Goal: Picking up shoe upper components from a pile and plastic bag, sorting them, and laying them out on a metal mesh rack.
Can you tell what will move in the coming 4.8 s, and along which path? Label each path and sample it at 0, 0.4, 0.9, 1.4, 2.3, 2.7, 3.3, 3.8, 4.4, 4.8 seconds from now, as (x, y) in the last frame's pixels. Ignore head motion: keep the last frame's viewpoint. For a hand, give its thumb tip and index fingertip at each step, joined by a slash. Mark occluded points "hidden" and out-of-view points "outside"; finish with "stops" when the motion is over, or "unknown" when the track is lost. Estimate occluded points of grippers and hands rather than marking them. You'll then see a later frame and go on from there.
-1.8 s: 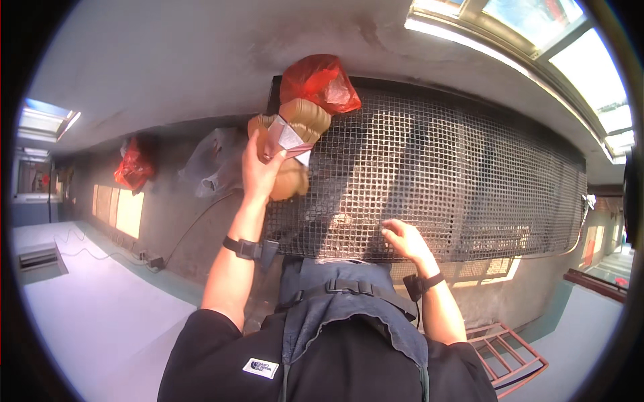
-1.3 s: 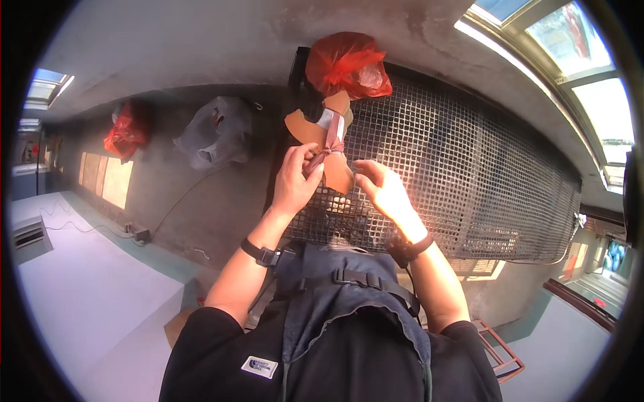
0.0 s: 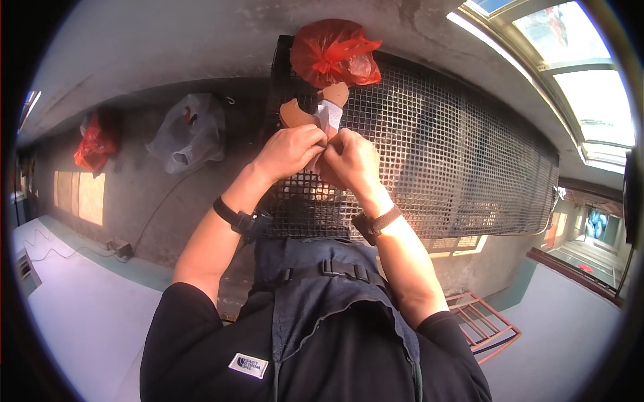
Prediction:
stack of tan Y-shaped shoe pieces: (320, 126) (315, 135) (308, 137) (310, 139) (316, 138) (315, 137) (321, 147) stops
pink and white fabric tie strip: (328, 126) (328, 122) (331, 131) (323, 121) (335, 131) (332, 129) (336, 131) (332, 132) (322, 157) (320, 154)
left hand: (319, 148)/(320, 142) (318, 147)/(321, 139) (323, 147)/(322, 141) (320, 145)/(322, 139) (323, 145)/(323, 139) (323, 149)/(321, 142) (312, 160)/(311, 146) (304, 151)/(305, 147) (303, 161)/(298, 160) (251, 139)/(256, 152)
right hand: (332, 146)/(337, 143) (336, 142)/(336, 135) (338, 145)/(340, 143) (334, 142)/(333, 135) (345, 141)/(342, 138) (339, 141)/(343, 140) (347, 151)/(345, 133) (336, 144)/(344, 139) (323, 164)/(327, 161) (354, 156)/(356, 160)

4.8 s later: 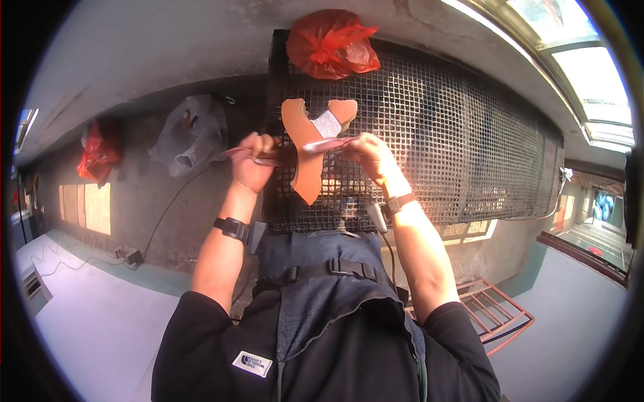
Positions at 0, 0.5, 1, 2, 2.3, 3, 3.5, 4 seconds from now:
stack of tan Y-shaped shoe pieces: (311, 141) (309, 141) (311, 141) (308, 139) (306, 139) (297, 126) (283, 122) (297, 123)
pink and white fabric tie strip: (324, 144) (341, 137) (366, 95) (383, 162) (384, 157) (456, 206) (349, 320) hidden
left hand: (253, 134)/(259, 146) (312, 159)/(282, 115) (317, 166)/(284, 122) (303, 159)/(296, 141) (303, 161)/(297, 140) (297, 146)/(288, 131) (274, 131)/(273, 126) (298, 143)/(289, 130)
right hand: (359, 144)/(361, 148) (401, 123)/(382, 123) (435, 5)/(405, 2) (340, 161)/(343, 153) (339, 160)/(339, 155) (480, 250)/(469, 246) (386, 322)/(380, 317) (437, 225)/(433, 219)

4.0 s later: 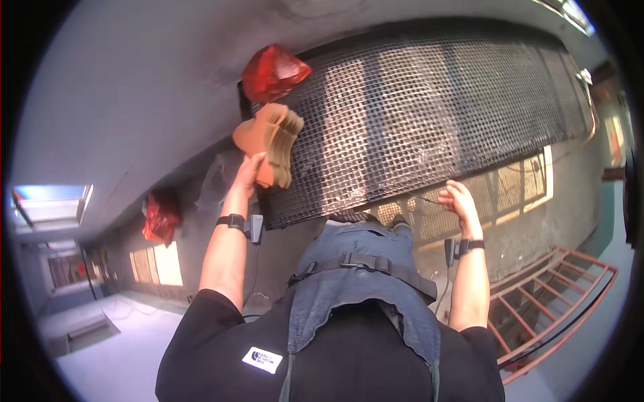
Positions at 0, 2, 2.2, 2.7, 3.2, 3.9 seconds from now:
stack of tan Y-shaped shoe pieces: (268, 141) (265, 144) (264, 144) (263, 145) (262, 147) (255, 146)
left hand: (262, 153)/(261, 147) (251, 154)/(258, 150) (250, 153)/(261, 150) (252, 155)/(261, 153) (251, 156)/(260, 154) (233, 154)/(241, 143)
right hand: (446, 186)/(443, 182) (282, 180)/(288, 165) (268, 201)/(279, 170) (277, 193)/(289, 168) (281, 180)/(287, 172) (261, 173)/(260, 172)

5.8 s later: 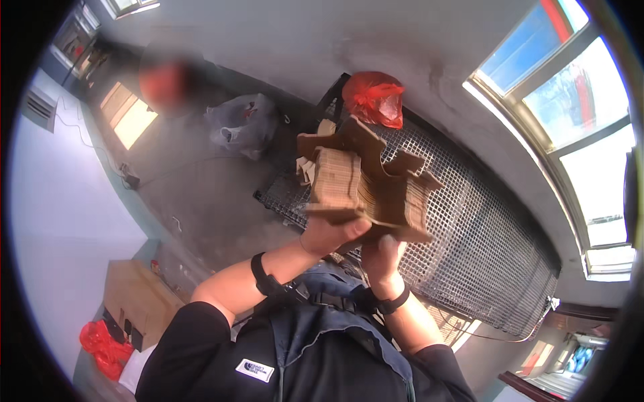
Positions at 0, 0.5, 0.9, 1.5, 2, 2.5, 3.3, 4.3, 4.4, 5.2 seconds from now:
stack of tan Y-shaped shoe pieces: (362, 183) (238, 222) (214, 236) (279, 177) (297, 181) (261, 200) (208, 232) (246, 224) (253, 224) (294, 256)
small stack of beige shoe pieces: (316, 143) (316, 143) (330, 144) (320, 148) stops
tan Y-shaped shoe piece: hidden hidden hidden hidden hidden (361, 195) (410, 225) (438, 250) (444, 255) (455, 265)
left hand: (365, 224)/(353, 166) (231, 232)/(252, 221) (205, 243)/(225, 234) (264, 193)/(278, 173) (301, 211)/(305, 189) (262, 214)/(275, 199) (208, 243)/(217, 231) (243, 236)/(254, 226) (250, 237)/(260, 227) (296, 269)/(301, 255)
right hand: (386, 229)/(394, 188) (337, 177)/(346, 174) (310, 154)/(327, 152) (278, 222)/(307, 190) (297, 225)/(324, 191) (336, 214)/(348, 196) (386, 228)/(395, 224) (418, 257)/(423, 256) (425, 260)/(428, 257) (436, 269)/(437, 269)

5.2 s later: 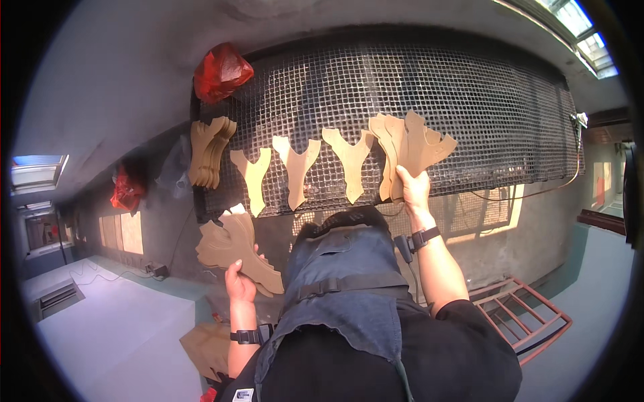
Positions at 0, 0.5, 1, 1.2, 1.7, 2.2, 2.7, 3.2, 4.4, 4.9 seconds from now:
stack of tan Y-shaped shoe pieces: (235, 249) (240, 253) (254, 256) (274, 254) (324, 275) (354, 305) (387, 315) (464, 261) (538, 224) (551, 179)
tan Y-shaped shoe piece: (421, 149) (422, 140) (471, 141) (465, 139) (454, 139) (508, 145) (515, 143) (535, 144) stops
left hand: (240, 260)/(245, 244) (244, 267)/(249, 248) (259, 271)/(261, 251) (280, 269)/(281, 249) (335, 289)/(329, 266) (364, 319)/(354, 298) (399, 326)/(385, 306) (475, 275)/(462, 255) (544, 232)/(534, 219) (556, 191)/(545, 176)
right hand: (398, 167)/(405, 165) (412, 162)/(423, 158) (454, 157)/(460, 156) (454, 159)/(458, 155) (452, 157)/(454, 154) (492, 154)/(492, 150) (507, 154)/(505, 156) (528, 160)/(530, 152) (554, 219)/(542, 207) (563, 177)/(553, 168)

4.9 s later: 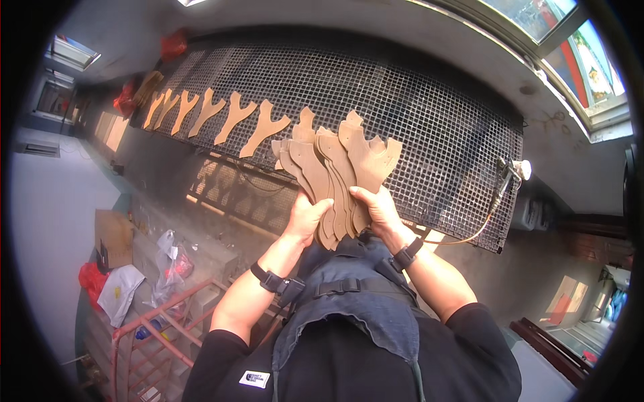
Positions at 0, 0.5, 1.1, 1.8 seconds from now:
stack of tan Y-shaped shoe pieces: (327, 181) (271, 188) (236, 213) (255, 192)
fanned bunch of tan shoe pieces: (366, 171) (414, 165) (452, 173) (480, 208)
left hand: (331, 201)/(323, 174) (284, 213)/(280, 194) (248, 228)/(243, 214) (265, 213)/(262, 196)
right hand: (355, 188)/(354, 175) (407, 172)/(412, 167) (442, 181)/(449, 179) (471, 211)/(473, 216)

